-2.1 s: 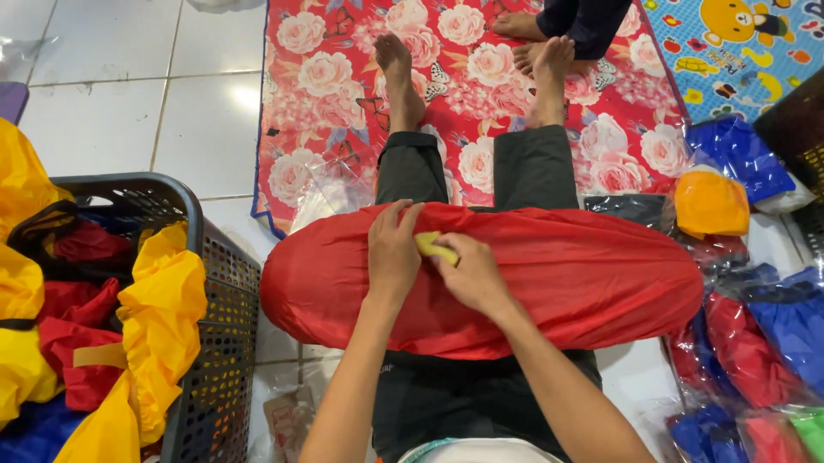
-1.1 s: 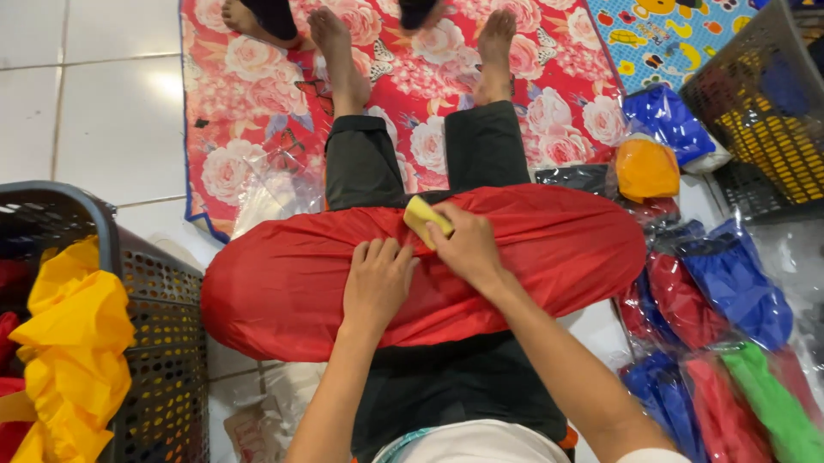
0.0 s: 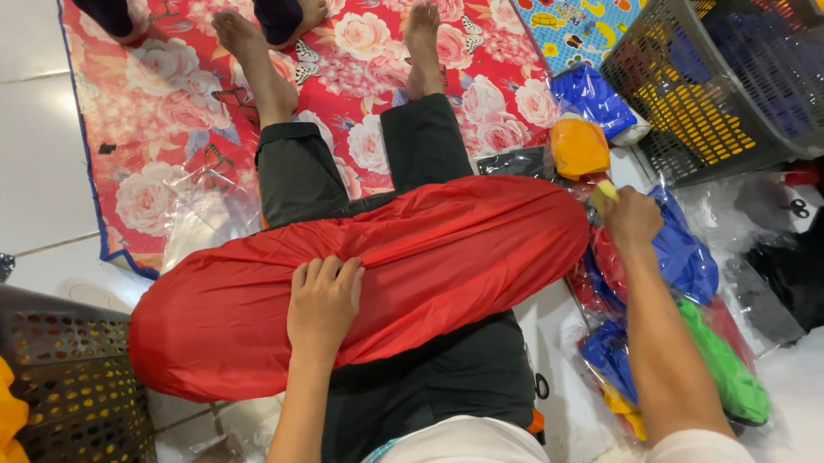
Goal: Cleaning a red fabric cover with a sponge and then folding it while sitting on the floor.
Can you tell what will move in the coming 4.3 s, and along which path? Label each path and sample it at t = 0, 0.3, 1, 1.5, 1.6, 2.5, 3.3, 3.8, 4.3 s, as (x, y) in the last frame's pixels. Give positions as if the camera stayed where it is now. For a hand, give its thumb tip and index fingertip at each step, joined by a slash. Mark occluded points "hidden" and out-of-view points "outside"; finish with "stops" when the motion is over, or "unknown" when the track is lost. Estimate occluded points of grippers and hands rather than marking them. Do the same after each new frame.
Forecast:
yellow sponge: (604, 195) (393, 230) (541, 189) (461, 210) (510, 195) (356, 262) (250, 252) (183, 257) (127, 362)
red fabric cover: (367, 286) (368, 285) (392, 268) (385, 268) (375, 276) (377, 274) (382, 267) (385, 270) (373, 276)
left hand: (360, 271)/(354, 265) (359, 270)/(352, 263) (355, 262)/(355, 250) (347, 262)/(343, 247) (345, 265)/(344, 247) (349, 275)/(355, 245) (236, 260)/(234, 234) (161, 267)/(174, 239) (111, 367)/(112, 339)
right hand: (609, 203)/(621, 198) (390, 245)/(394, 230) (542, 206)/(538, 201) (462, 217)/(468, 211) (503, 200)/(513, 197) (361, 276)/(359, 256) (504, 227)/(507, 203) (561, 240)/(573, 233) (557, 241)/(568, 234)

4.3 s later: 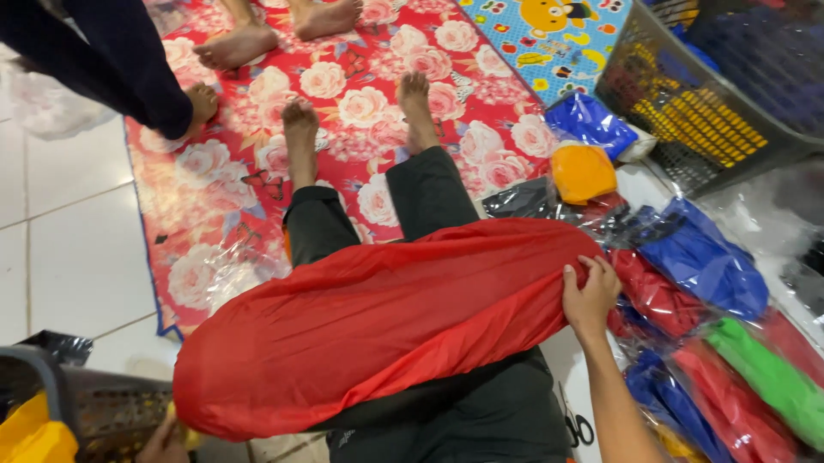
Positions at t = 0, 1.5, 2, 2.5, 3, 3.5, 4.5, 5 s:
yellow sponge: (183, 427) (216, 358) outside outside (274, 315) (229, 348) (204, 344) (285, 283)
red fabric cover: (393, 324) (429, 307) (421, 311) (420, 311) (419, 309) (425, 315) (412, 323) (408, 329)
left hand: (170, 433)/(170, 407) (214, 363)/(218, 350) outside/(177, 461) outside/(175, 456) (267, 331)/(273, 315) (218, 355)/(234, 342) (226, 357)/(203, 326) (311, 289)/(290, 279)
right hand: (570, 268)/(582, 259) (563, 268)/(572, 259) (560, 267)/(571, 259) (561, 269)/(570, 259) (558, 266)/(568, 256) (560, 268)/(570, 259) (508, 241)/(517, 218) (406, 266)/(404, 253)

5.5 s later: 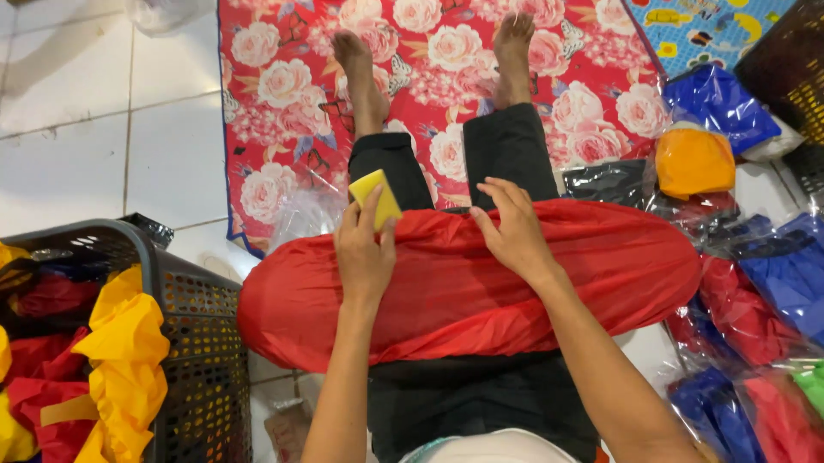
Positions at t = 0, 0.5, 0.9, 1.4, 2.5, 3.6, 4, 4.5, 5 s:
yellow sponge: (375, 198) (482, 226) (654, 205) (725, 279) (729, 308) (688, 298) (684, 310) (537, 337) (669, 297)
red fabric cover: (466, 283) (459, 289) (451, 292) (448, 286) (473, 288) (477, 285) (482, 284) (478, 287) (472, 285)
left hand: (395, 224)/(382, 189) (433, 264)/(412, 240) (430, 261)/(421, 239) (467, 324)/(469, 310) (449, 311)/(445, 299) (446, 307)/(440, 296) (447, 307)/(441, 293) (457, 321)/(460, 310) (468, 360)/(466, 335)
right hand: (473, 212)/(477, 191) (486, 230)/(486, 214) (648, 212)/(667, 192) (717, 280)/(742, 268) (724, 306)/(742, 309) (696, 297)/(705, 301) (699, 305)/(705, 306) (543, 338)/(555, 329) (662, 299)/(679, 302)

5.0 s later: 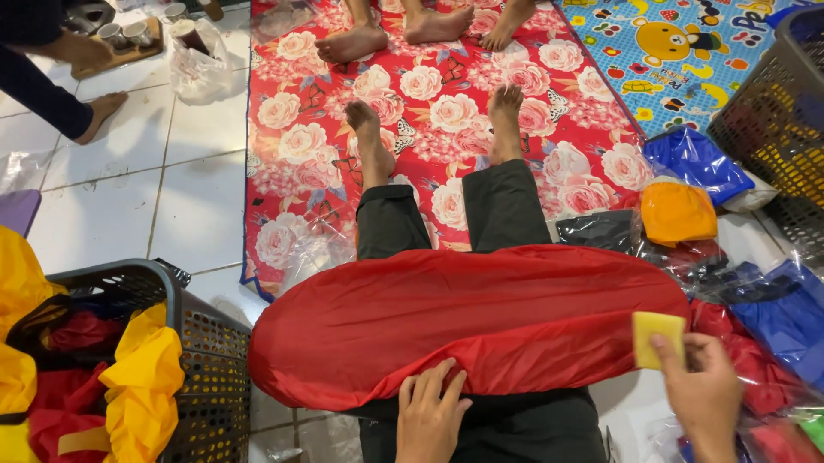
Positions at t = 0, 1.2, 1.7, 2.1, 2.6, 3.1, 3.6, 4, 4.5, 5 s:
yellow sponge: (658, 340) (654, 349) (648, 348) (662, 360) (593, 387) (582, 381) (727, 334) (490, 292) (710, 305) (729, 322)
red fabric cover: (470, 327) (475, 318) (476, 324) (474, 324) (475, 330) (466, 351) (460, 335) (461, 334) (470, 335) (485, 337)
left hand: (467, 402)/(464, 374) (466, 404)/(441, 333) (464, 406)/(471, 398) (464, 391)/(467, 389) (463, 410)/(462, 411) (460, 452)/(451, 459) (443, 428)/(464, 417) (429, 314)/(425, 289) stops
right hand: (651, 341)/(668, 345) (660, 354)/(663, 349) (648, 341)/(667, 355) (667, 359)/(673, 354) (599, 389)/(608, 381) (583, 386)/(599, 372) (718, 333)/(739, 336) (494, 292)/(507, 282) (707, 299)/(728, 304) (725, 320)/(740, 321)

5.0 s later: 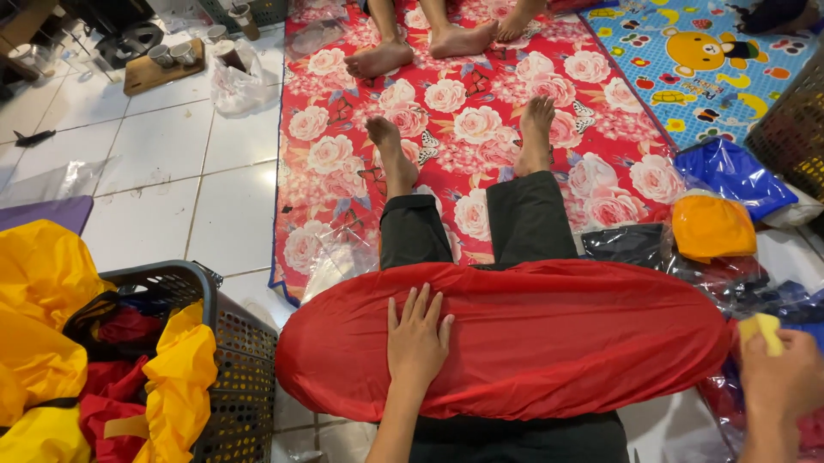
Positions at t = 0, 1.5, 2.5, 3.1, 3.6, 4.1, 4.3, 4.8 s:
yellow sponge: (761, 334) (772, 333) (660, 269) (608, 314) (501, 306) (696, 294) (777, 326) (774, 337)
red fabric cover: (502, 341) (497, 336) (499, 337) (515, 361) (513, 352) (496, 357) (498, 355) (497, 349)
left hand: (450, 316)/(438, 292) (453, 312)/(440, 289) (428, 253)/(414, 279) (438, 280)/(426, 309) (439, 265)/(425, 299) (413, 255)/(411, 286) stops
right hand: (756, 332)/(773, 335) (766, 326)/(789, 332) (661, 267)/(677, 268) (609, 309)/(612, 308) (503, 301)/(510, 285) (702, 287)/(718, 297) (783, 316)/(791, 325) (775, 335)/(766, 327)

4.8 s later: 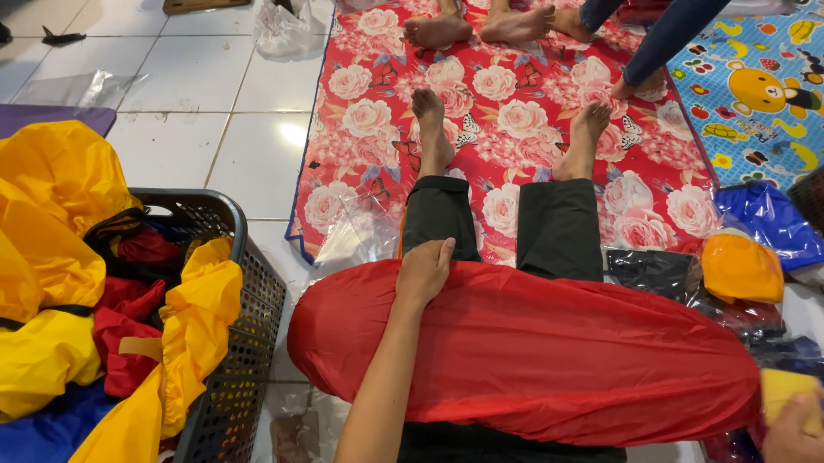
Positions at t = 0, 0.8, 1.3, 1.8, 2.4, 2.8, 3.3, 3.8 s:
yellow sponge: (789, 396) (742, 424) (719, 388) (550, 393) (514, 421) (740, 395) (562, 367) (733, 333)
red fabric cover: (521, 351) (516, 344) (509, 338) (502, 338) (516, 335) (504, 341) (502, 338) (497, 336)
left hand: (450, 239)/(440, 267) (455, 275)/(455, 266) (406, 403)/(405, 380) (395, 408)/(369, 399) (468, 404)/(470, 399) (462, 431)/(457, 420) (451, 427)/(448, 424) (455, 425)/(450, 423)
right hand: (792, 394)/(783, 385) (760, 421)/(770, 405) (704, 391)/(727, 387) (560, 407)/(570, 395) (515, 436)/(523, 423) (731, 404)/(744, 400) (578, 372)/(577, 356) (734, 343)/(742, 344)

